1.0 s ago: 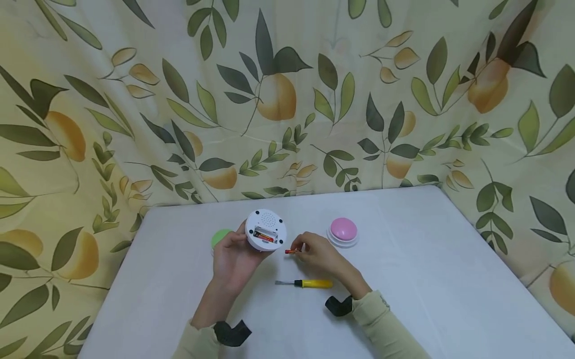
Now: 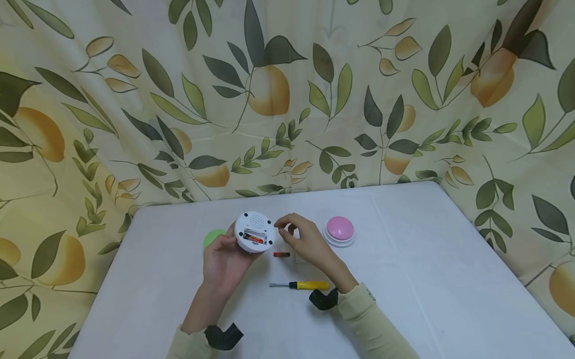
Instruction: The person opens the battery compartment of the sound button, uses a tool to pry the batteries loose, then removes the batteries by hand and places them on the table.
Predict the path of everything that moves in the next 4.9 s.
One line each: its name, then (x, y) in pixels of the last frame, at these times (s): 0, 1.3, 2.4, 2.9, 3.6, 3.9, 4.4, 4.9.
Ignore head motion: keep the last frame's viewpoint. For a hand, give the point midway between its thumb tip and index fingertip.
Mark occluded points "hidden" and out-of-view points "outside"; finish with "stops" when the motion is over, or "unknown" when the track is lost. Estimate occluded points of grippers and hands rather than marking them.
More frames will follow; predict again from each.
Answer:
blue sound button: (254, 232) (256, 239) (234, 229) (235, 230) (239, 232) (241, 232) (261, 238) (270, 243)
orange and black battery: (254, 239) (260, 241) (269, 256) (277, 267) (279, 272) stops
left hand: (251, 227) (257, 230) (233, 221) (235, 220) (239, 222) (242, 221) (265, 224) (276, 233)
right hand: (287, 230) (274, 246) (284, 258) (291, 267) (291, 272) (284, 257) (281, 224) (286, 228)

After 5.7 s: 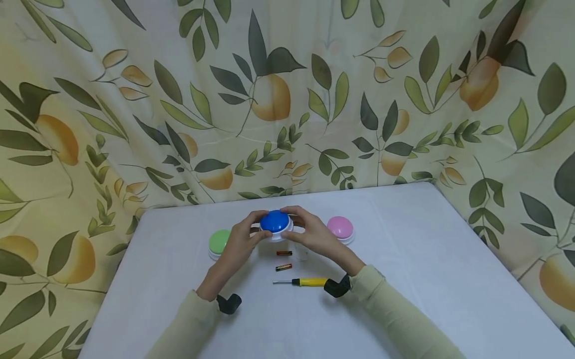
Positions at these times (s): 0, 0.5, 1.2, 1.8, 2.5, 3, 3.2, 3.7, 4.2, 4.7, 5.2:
blue sound button: (276, 224) (276, 226) (282, 235) stops
pink sound button: (340, 229) (340, 229) (340, 229) (340, 229) (340, 229) (339, 229) (340, 230) (339, 230) (332, 223) (319, 225) (309, 228)
left hand: (281, 222) (285, 222) (290, 231) (289, 232) (322, 228) (339, 228) (342, 229) (342, 227) (332, 218) (320, 223) (311, 228)
right hand: (290, 222) (292, 224) (296, 233) (299, 232) (339, 218) (349, 224) (350, 226) (349, 227) (341, 221) (329, 224) (317, 228)

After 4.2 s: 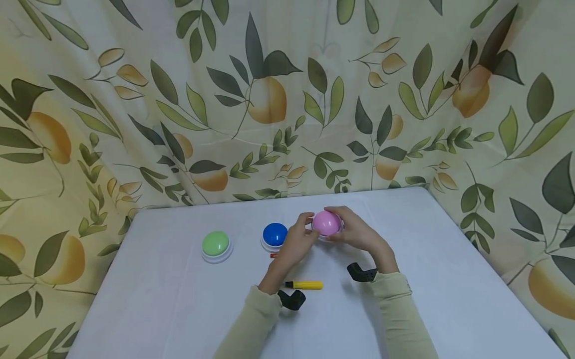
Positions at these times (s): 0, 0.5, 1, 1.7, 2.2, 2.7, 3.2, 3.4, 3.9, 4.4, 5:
pink sound button: (326, 225) (314, 227) (303, 230) (285, 233) (278, 228) (268, 221) (271, 222) (274, 225) (275, 228) (273, 224) (276, 231)
left hand: (326, 220) (315, 225) (305, 230) (294, 223) (285, 217) (271, 212) (276, 215) (280, 217) (282, 221) (275, 215) (280, 220)
right hand: (336, 224) (323, 227) (312, 231) (291, 233) (285, 226) (281, 227) (284, 220) (286, 217) (288, 217) (285, 220) (290, 218)

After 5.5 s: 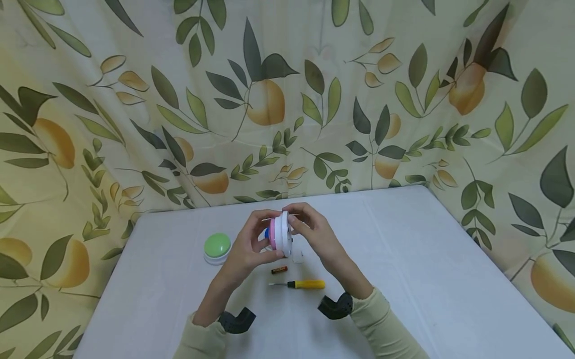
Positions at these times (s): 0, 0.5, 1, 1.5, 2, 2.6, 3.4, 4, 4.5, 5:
left hand: (292, 232) (296, 244) (294, 251) (291, 252) (290, 250) stops
right hand: (296, 214) (297, 219) (296, 227) (300, 237) (297, 236) (293, 227) (293, 229) stops

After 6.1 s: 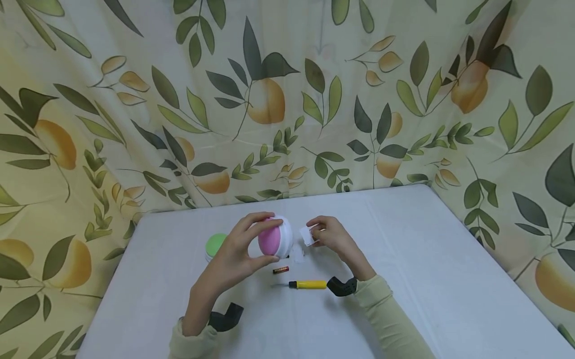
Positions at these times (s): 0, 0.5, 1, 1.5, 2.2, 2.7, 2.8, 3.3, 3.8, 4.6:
pink sound button: (275, 237) (273, 235) (267, 232) (257, 228) (256, 228) (253, 227) (253, 228) (251, 227) (253, 228) (248, 221)
white battery cover: (306, 235) (317, 238) (349, 240) (350, 241) (351, 244) (351, 244) (351, 244) (351, 244) (351, 244) hidden
yellow-handled screwdriver: (300, 284) (300, 284) (300, 284) (300, 284) (300, 284) (300, 284) (300, 284) (300, 284) (292, 284) (292, 243)
left hand: (290, 242) (287, 237) (281, 234) (271, 228) (270, 228) (268, 229) (267, 229) (265, 227) (267, 228) (255, 212)
right hand: (320, 229) (330, 231) (362, 234) (366, 234) (301, 233) (281, 245) (280, 245) (273, 270) (297, 285) (302, 246)

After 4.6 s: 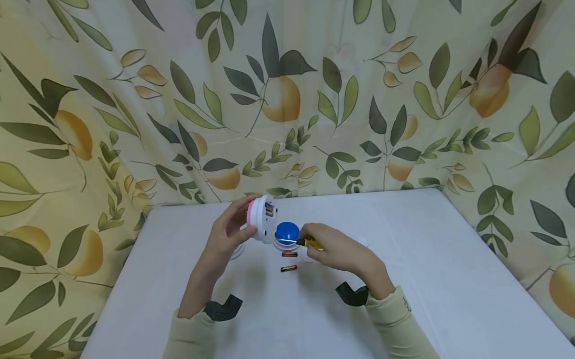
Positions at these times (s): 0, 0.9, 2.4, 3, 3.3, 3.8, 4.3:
pink sound button: (261, 218) (266, 236) (261, 236) (270, 241) (282, 250) (282, 253) (287, 257)
yellow-handled screwdriver: (304, 242) (309, 225) (299, 231) (311, 225) (311, 225) (313, 220) (313, 218)
left hand: (269, 210) (268, 227) (264, 232) (272, 229) (285, 234) (289, 238) (292, 241)
right hand: (313, 245) (315, 229) (309, 235) (320, 225) (325, 223) (321, 226) (317, 231)

